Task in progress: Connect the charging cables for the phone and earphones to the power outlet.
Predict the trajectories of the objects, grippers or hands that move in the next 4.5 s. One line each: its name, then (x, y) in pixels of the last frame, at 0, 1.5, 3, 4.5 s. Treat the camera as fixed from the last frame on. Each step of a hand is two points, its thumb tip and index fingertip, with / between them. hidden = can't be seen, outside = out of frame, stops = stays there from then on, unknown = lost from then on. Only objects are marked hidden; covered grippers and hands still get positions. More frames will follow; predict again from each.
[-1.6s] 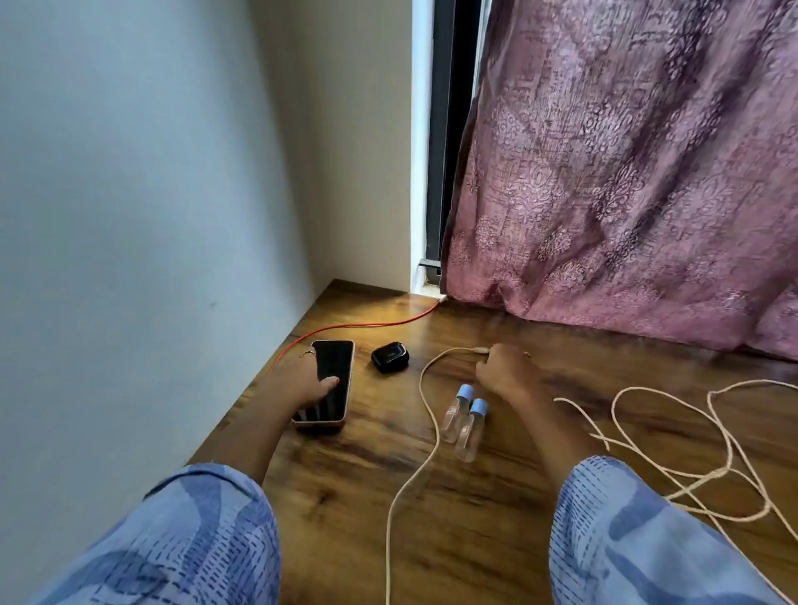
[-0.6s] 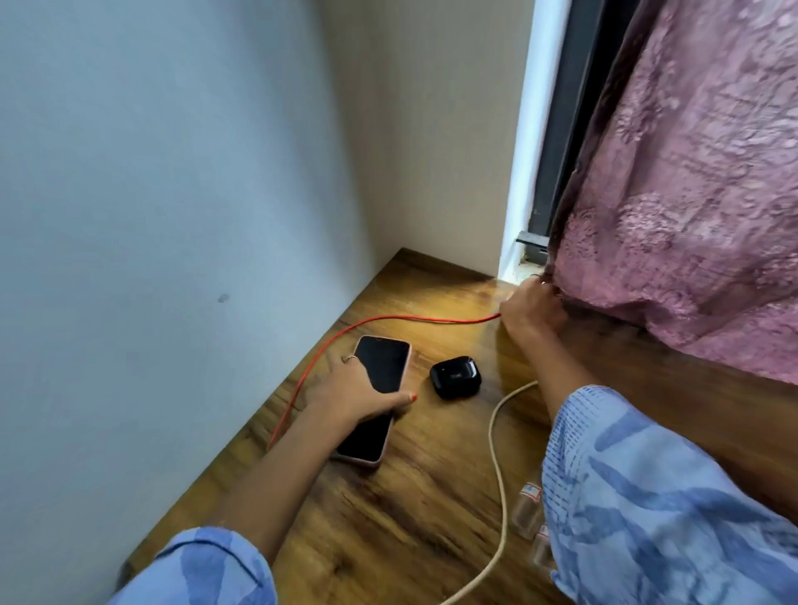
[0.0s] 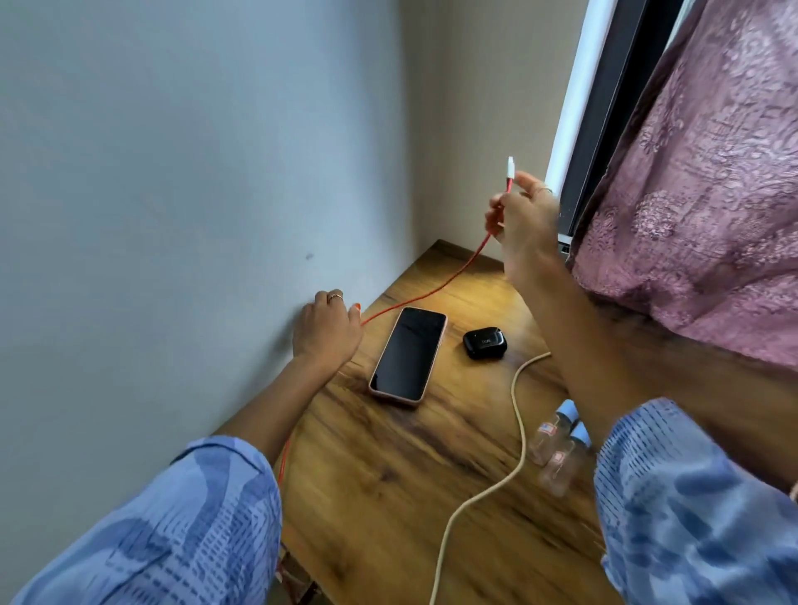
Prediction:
black smartphone in pink case: (409, 355) (448, 230) (450, 289) (433, 314)
red charging cable: (399, 304) (344, 388) (389, 421) (349, 376)
cream charging cable: (511, 475) (511, 475) (511, 475) (544, 465)
left hand: (352, 304)/(335, 293) (497, 210)/(477, 228) (503, 276)/(475, 285) (464, 323)/(420, 298)
right hand: (504, 207)/(509, 177) (454, 341)/(429, 345) (440, 356)/(408, 369) (568, 341)/(584, 351)

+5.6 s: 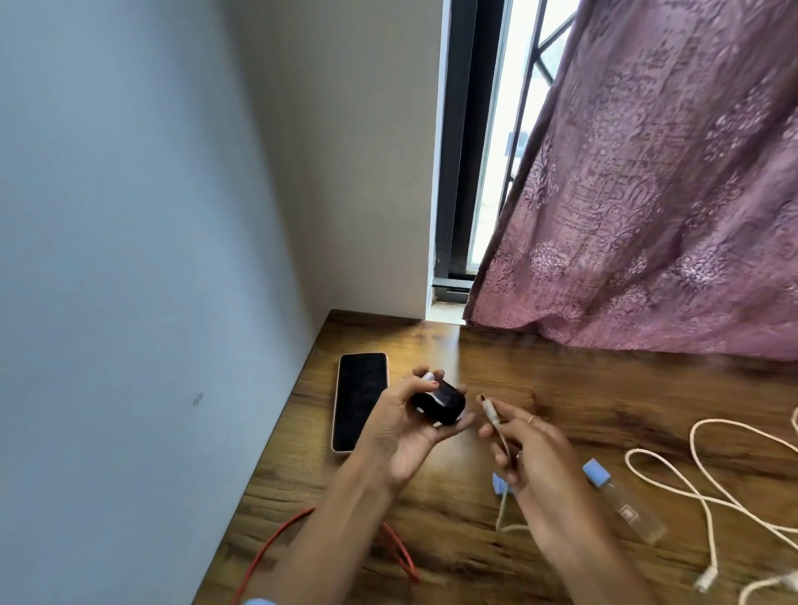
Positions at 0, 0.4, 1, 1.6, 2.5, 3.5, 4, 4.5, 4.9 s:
black earphone case: (438, 400) (454, 410) (489, 461) (484, 478) (510, 458) (533, 501) (539, 456) (575, 480) (601, 487)
cream charging cable: (504, 499) (468, 463) (505, 521) (527, 562) (589, 555) (659, 586) (628, 571) outside outside
left hand: (447, 384)/(445, 367) (421, 378)/(464, 380) (481, 450)/(479, 404) (452, 423)/(487, 424) (547, 489)/(503, 411) (552, 502)/(507, 435) (554, 475)/(525, 399) (581, 479)/(533, 427) (552, 453)/(563, 436)
right hand: (495, 424)/(476, 403) (464, 465)/(462, 451) (495, 523)/(509, 515) (528, 571)/(522, 548) (579, 565)/(590, 556) (635, 583)/(647, 536) (601, 572)/(616, 530) (608, 562)/(619, 536) (618, 545)/(625, 510)

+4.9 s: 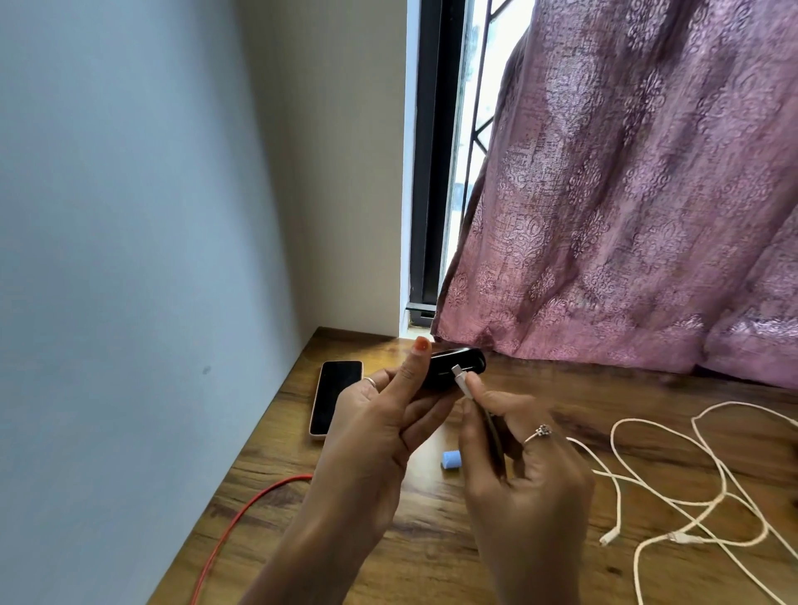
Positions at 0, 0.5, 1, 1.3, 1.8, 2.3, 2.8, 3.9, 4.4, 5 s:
black earphone case: (450, 367) (448, 361) (447, 373) (450, 380) (393, 379) (398, 403) (412, 410) stops
cream charging cable: (480, 412) (495, 420) (465, 419) (457, 420) (410, 467) (403, 478) (401, 485) (450, 520) stops
left hand: (420, 342)/(446, 357) (450, 366)/(436, 338) (454, 363)/(437, 343) (458, 377)/(441, 353) (397, 373)/(387, 369) (403, 410)/(389, 404) (410, 406)/(398, 400) (237, 546)/(256, 555) outside outside
right hand: (463, 404)/(463, 379) (470, 415)/(465, 381) (465, 429)/(459, 423) (465, 440)/(460, 431) (433, 528)/(418, 535) (415, 502)/(408, 516) (408, 484)/(421, 501) (304, 592)/(303, 573) outside outside

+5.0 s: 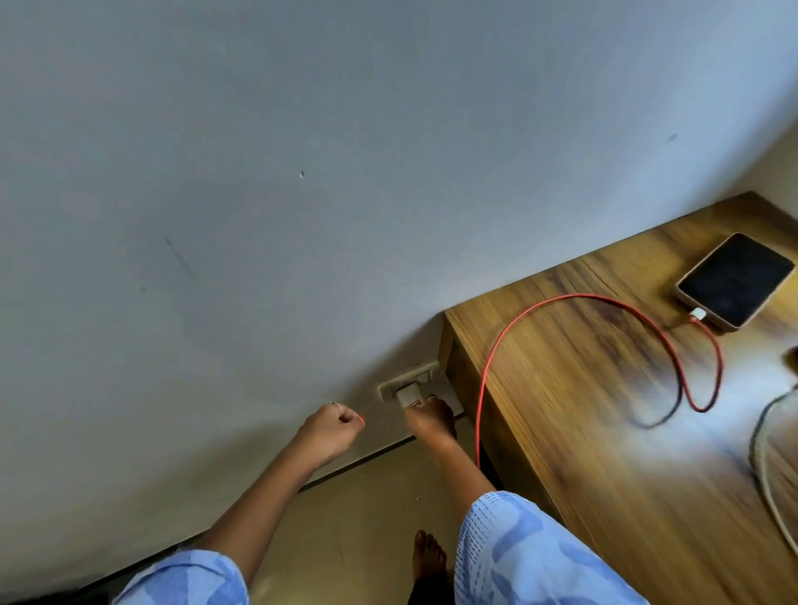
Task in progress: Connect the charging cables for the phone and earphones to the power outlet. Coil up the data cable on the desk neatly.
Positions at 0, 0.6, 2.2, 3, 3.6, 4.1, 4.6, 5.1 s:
black smartphone in pink case: (734, 281) (734, 281) (734, 281) (734, 281) (730, 280) outside outside (716, 299)
left hand: (359, 416)/(362, 421) (368, 406)/(370, 414) (500, 261)/(510, 262) (652, 253)/(674, 247) (656, 257)/(694, 238) (665, 267)/(695, 240) (665, 272)/(694, 240) (654, 253)/(690, 240)
right hand: (406, 409)/(420, 405) (390, 391)/(420, 384) (418, 340)/(426, 328) (774, 277)/(792, 273) (691, 272)/(797, 297) (735, 233)/outside (760, 213)/outside (683, 280)/(776, 307)

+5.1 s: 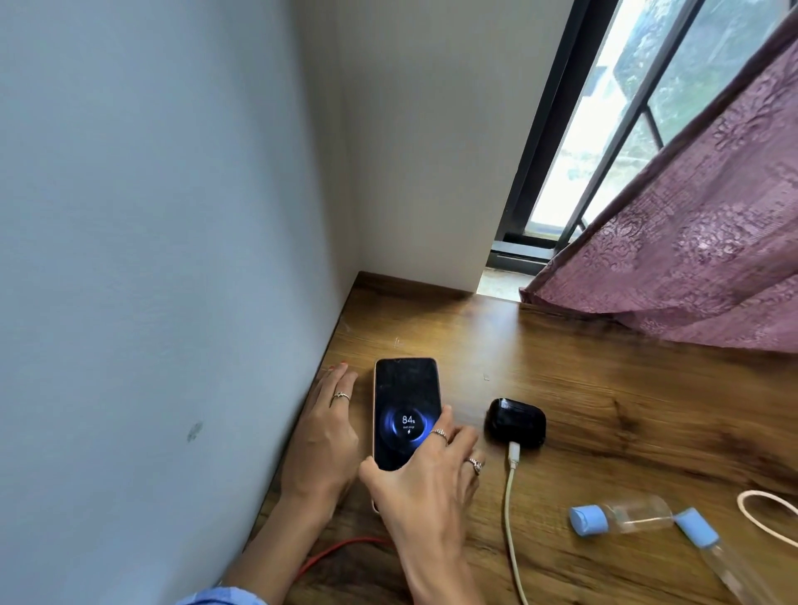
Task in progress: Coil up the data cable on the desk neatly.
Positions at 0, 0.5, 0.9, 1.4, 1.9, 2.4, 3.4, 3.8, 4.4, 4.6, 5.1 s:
black earphone case: (516, 423) (516, 423) (517, 425) (528, 417) (557, 430) (582, 435) (500, 417) (488, 423) (481, 418) stops
cream charging cable: (509, 530) (509, 530) (509, 530) (509, 530) outside outside (508, 582) (496, 587) outside stops
left hand: (331, 412)/(348, 369) (329, 412)/(347, 369) (327, 415)/(347, 373) (325, 413)/(345, 371) (327, 413)/(346, 374) (325, 416)/(346, 374) (327, 416)/(348, 374) (329, 414)/(347, 374) (410, 363)/(422, 324) (572, 421)/(600, 380) outside
right hand: (368, 457)/(447, 404) (377, 437)/(453, 398) (559, 465)/(501, 404) (533, 437)/(515, 398) (584, 446)/(558, 408) (617, 453)/(586, 412) (514, 446)/(497, 402) (495, 447)/(480, 394) (590, 467)/(584, 412) (679, 503)/(671, 449) outside

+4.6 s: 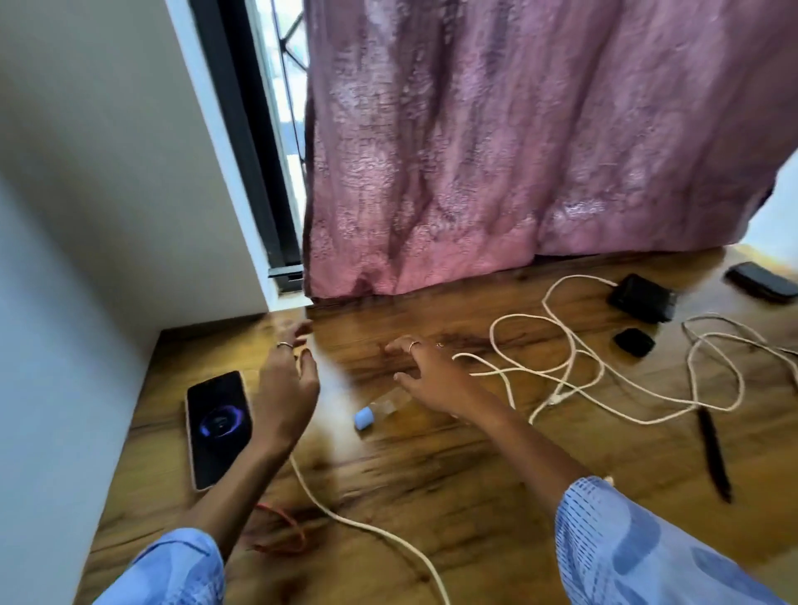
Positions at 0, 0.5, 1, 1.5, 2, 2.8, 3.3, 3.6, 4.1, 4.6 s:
white data cable: (567, 374) (567, 374) (544, 371) (574, 360) (627, 312) (709, 224) (708, 91) (717, 76) (784, 35) (765, 58)
left hand: (304, 351)/(311, 320) (495, 391)/(502, 374) (525, 402)/(533, 386) (590, 306)/(580, 333) (671, 246)/(671, 258) outside outside outside outside outside
right hand: (395, 375)/(386, 348) (614, 386)/(583, 361) (586, 399)/(571, 387) (619, 330)/(590, 313) (675, 230)/(646, 220) (759, 94)/(761, 103) (771, 90)/(738, 104) outside outside (782, 87)/(768, 94)

